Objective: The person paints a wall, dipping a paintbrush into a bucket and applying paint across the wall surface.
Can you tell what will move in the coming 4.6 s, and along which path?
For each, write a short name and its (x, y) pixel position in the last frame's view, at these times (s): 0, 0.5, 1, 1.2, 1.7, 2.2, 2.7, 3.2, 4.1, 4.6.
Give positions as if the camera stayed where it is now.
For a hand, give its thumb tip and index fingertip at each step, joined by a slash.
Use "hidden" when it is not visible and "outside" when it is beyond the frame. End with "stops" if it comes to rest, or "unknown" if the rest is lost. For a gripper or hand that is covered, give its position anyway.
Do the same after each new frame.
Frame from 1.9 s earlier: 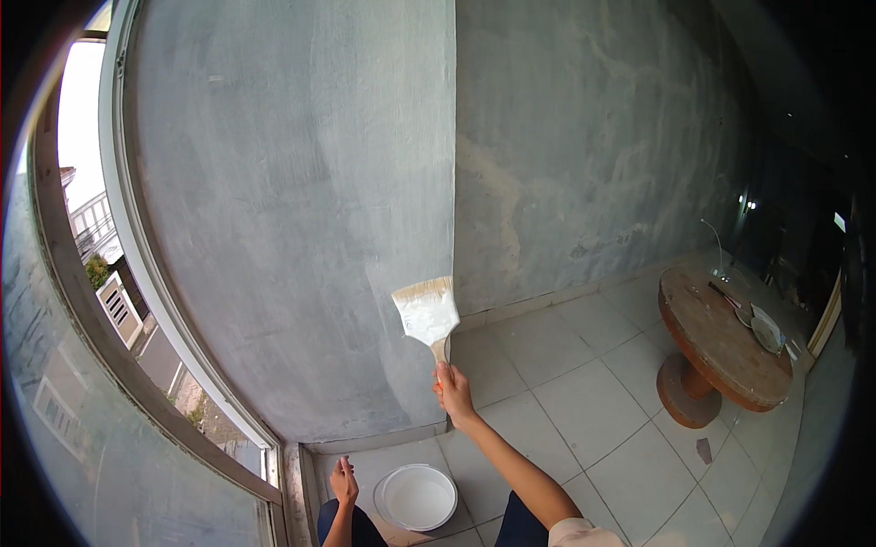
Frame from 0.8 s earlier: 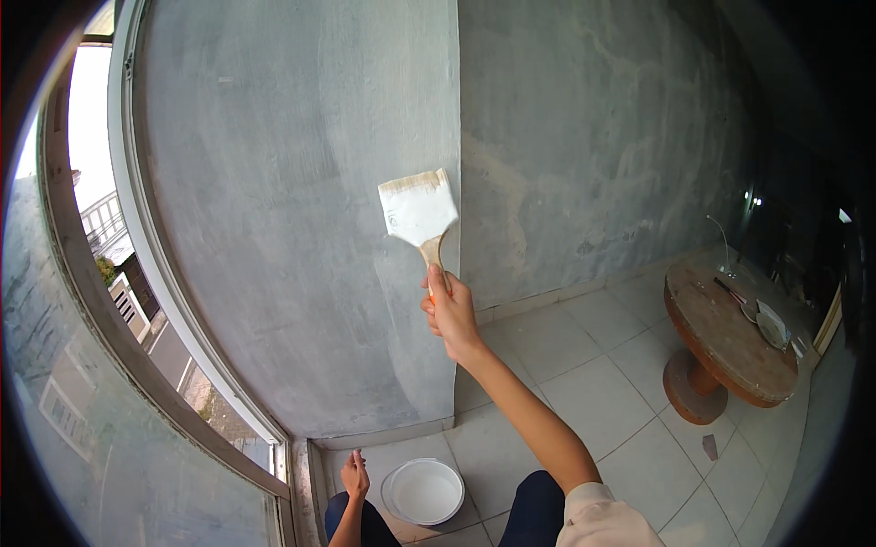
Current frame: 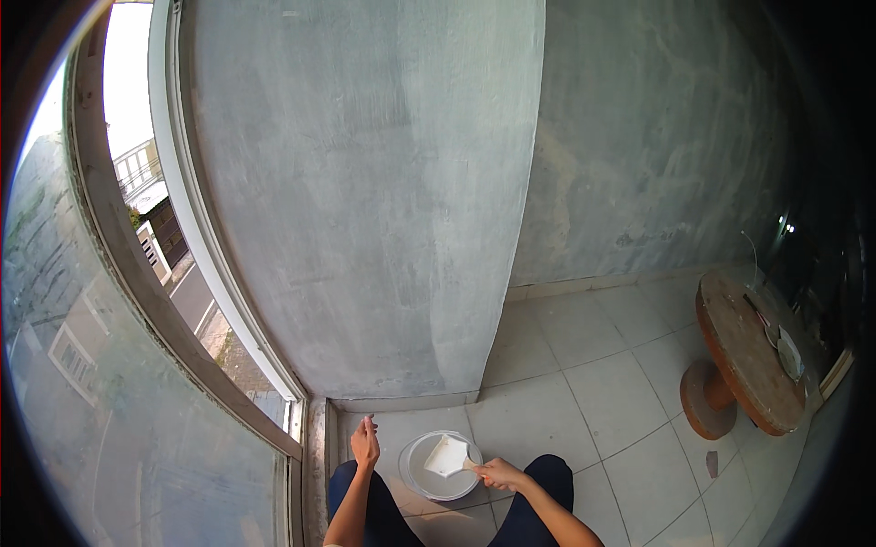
wide paintbrush: (452, 459) (433, 460) (460, 419) (475, 374) (453, 189) (459, 326) (433, 305) (425, 112) (427, 281) (426, 97)
right hand: (475, 465)/(480, 476) (449, 464)/(456, 473) (489, 438)/(489, 450) (481, 388)/(478, 394) (465, 215)/(453, 221) (461, 361)/(456, 374) (445, 303)/(445, 304) (423, 144)/(415, 144) (438, 281)/(437, 285) (423, 138)/(416, 148)

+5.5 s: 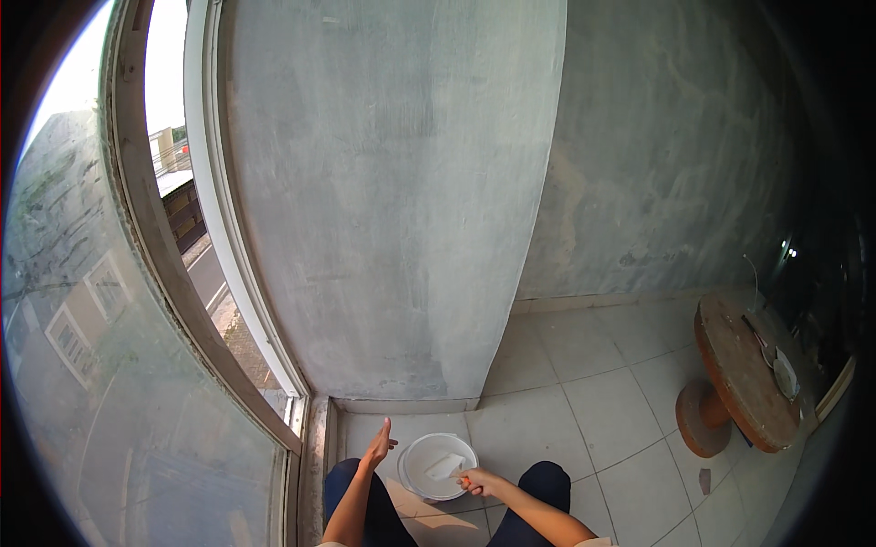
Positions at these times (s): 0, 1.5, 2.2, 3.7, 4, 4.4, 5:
wide paintbrush: (448, 469) (426, 384) (440, 385) (439, 419) (477, 461) (460, 482) (469, 481)
left hand: (387, 420)/(386, 425) (361, 419)/(367, 424) (394, 425)/(391, 428) (365, 420)/(372, 419) (365, 417)/(374, 416) (372, 420)/(378, 421) (374, 421)/(377, 418)
right hand: (459, 472)/(459, 481) (424, 394)/(424, 400) (458, 410)/(458, 423) (439, 430)/(437, 441) (497, 486)/(492, 496) (452, 492)/(452, 495) (465, 510)/(460, 512)

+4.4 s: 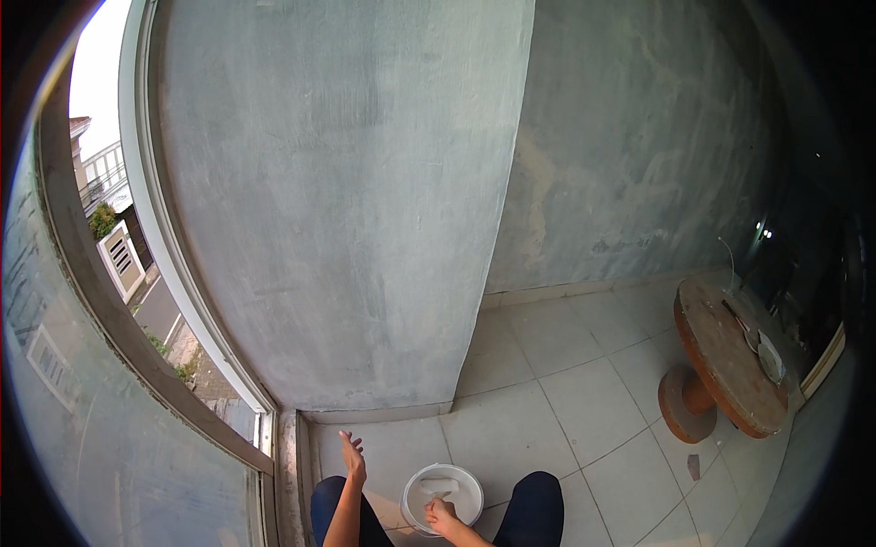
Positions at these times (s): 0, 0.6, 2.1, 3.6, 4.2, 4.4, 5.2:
wide paintbrush: (439, 490) (447, 491) (409, 387) (387, 392) (443, 503) (446, 487) (406, 429)
right hand: (432, 501)/(432, 504) (446, 520)/(442, 523) (414, 396)/(414, 402) (395, 408)/(392, 421) (443, 514)/(442, 519) (434, 491)/(433, 494) (413, 458)/(410, 466)

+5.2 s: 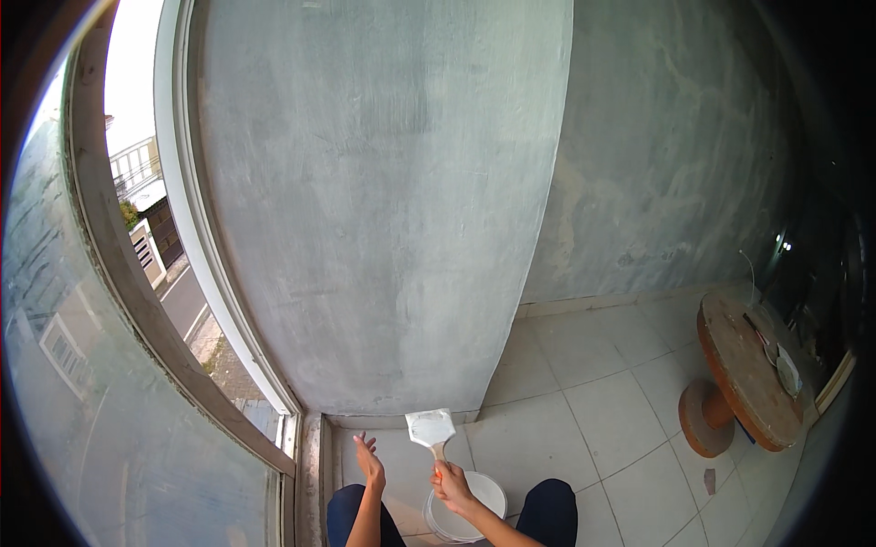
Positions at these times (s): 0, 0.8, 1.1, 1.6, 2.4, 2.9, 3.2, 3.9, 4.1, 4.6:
wide paintbrush: (433, 435) (390, 370) (394, 410) (379, 404) (388, 438) (400, 425) (411, 418) (397, 314) (384, 267) (403, 385)
left hand: (356, 438)/(362, 432) (346, 441)/(350, 434) (344, 443)/(348, 435) (340, 443)/(344, 435) (336, 446)/(341, 437) (335, 445)/(341, 437) (340, 443)/(346, 435) (348, 441)/(350, 439) (352, 440)/(355, 439) (356, 442)/(358, 437)
right hand: (438, 464)/(435, 472) (393, 412)/(388, 425) (395, 438)/(390, 449) (379, 421)/(374, 433) (387, 455)/(384, 466) (399, 443)/(396, 453) (411, 430)/(408, 441) (394, 332)/(394, 340) (380, 310)/(373, 321) (408, 418)/(404, 433)

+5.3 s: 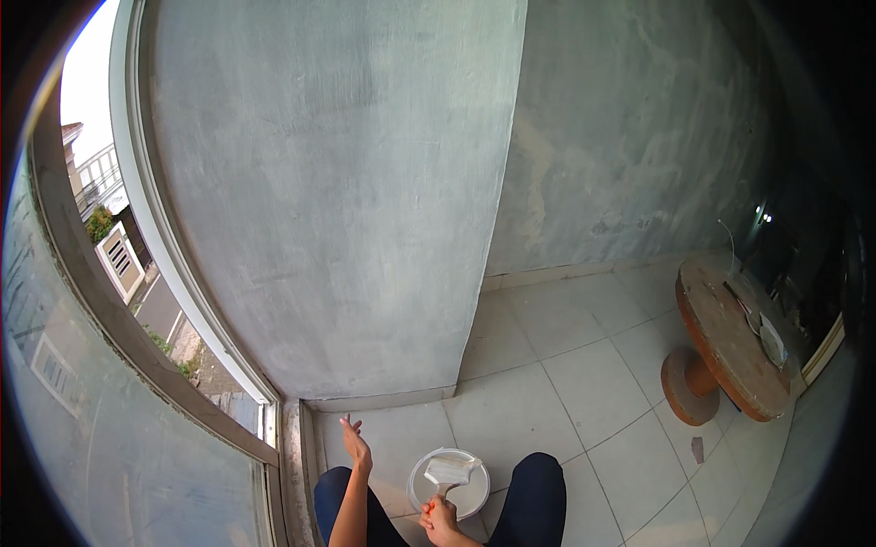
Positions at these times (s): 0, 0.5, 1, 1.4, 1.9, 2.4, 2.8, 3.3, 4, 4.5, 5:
wide paintbrush: (448, 476) (457, 477) (453, 472) (377, 408) (328, 394) (341, 412) (342, 420) (345, 410) (268, 308) (323, 364) (328, 365)
left hand: (344, 420)/(348, 413) (344, 421)/(348, 416) (342, 420)/(346, 414) (302, 432)/(302, 418) (280, 445)/(282, 428) (276, 449)/(279, 432) (281, 447)/(287, 429) (290, 443)/(297, 426) (286, 440)/(293, 422) (290, 435)/(296, 420) (311, 420)/(327, 420)
right hand: (433, 497)/(430, 502) (438, 478)/(434, 480) (432, 496)/(429, 502) (384, 440)/(382, 450) (324, 405)/(323, 413) (337, 428)/(336, 436) (341, 437)/(339, 445) (343, 425)/(341, 433) (264, 364)/(262, 379) (328, 400)/(325, 412) (322, 381)/(322, 388)

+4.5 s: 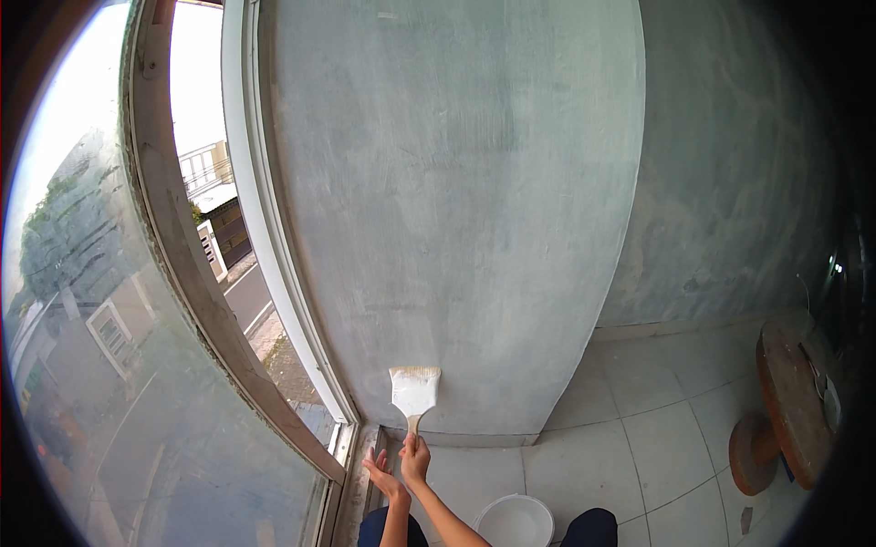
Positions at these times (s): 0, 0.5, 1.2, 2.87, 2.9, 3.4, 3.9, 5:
wide paintbrush: (413, 399) (421, 402) (402, 302) (439, 380) (437, 391) (384, 428) (364, 368) (492, 527)
left hand: (364, 461)/(371, 448) (388, 451)/(402, 453) (388, 330)/(410, 342) (437, 408)/(443, 420) (435, 418)/(441, 429) (382, 436)/(383, 441) (353, 386)/(357, 401) (484, 521)/(463, 528)
right hand: (411, 434)/(404, 445) (412, 416)/(411, 423) (382, 343)/(373, 361) (501, 531)/(504, 521) (501, 529)/(504, 520) (499, 533)/(503, 524) (498, 532)/(501, 523) (573, 473)/(568, 475)

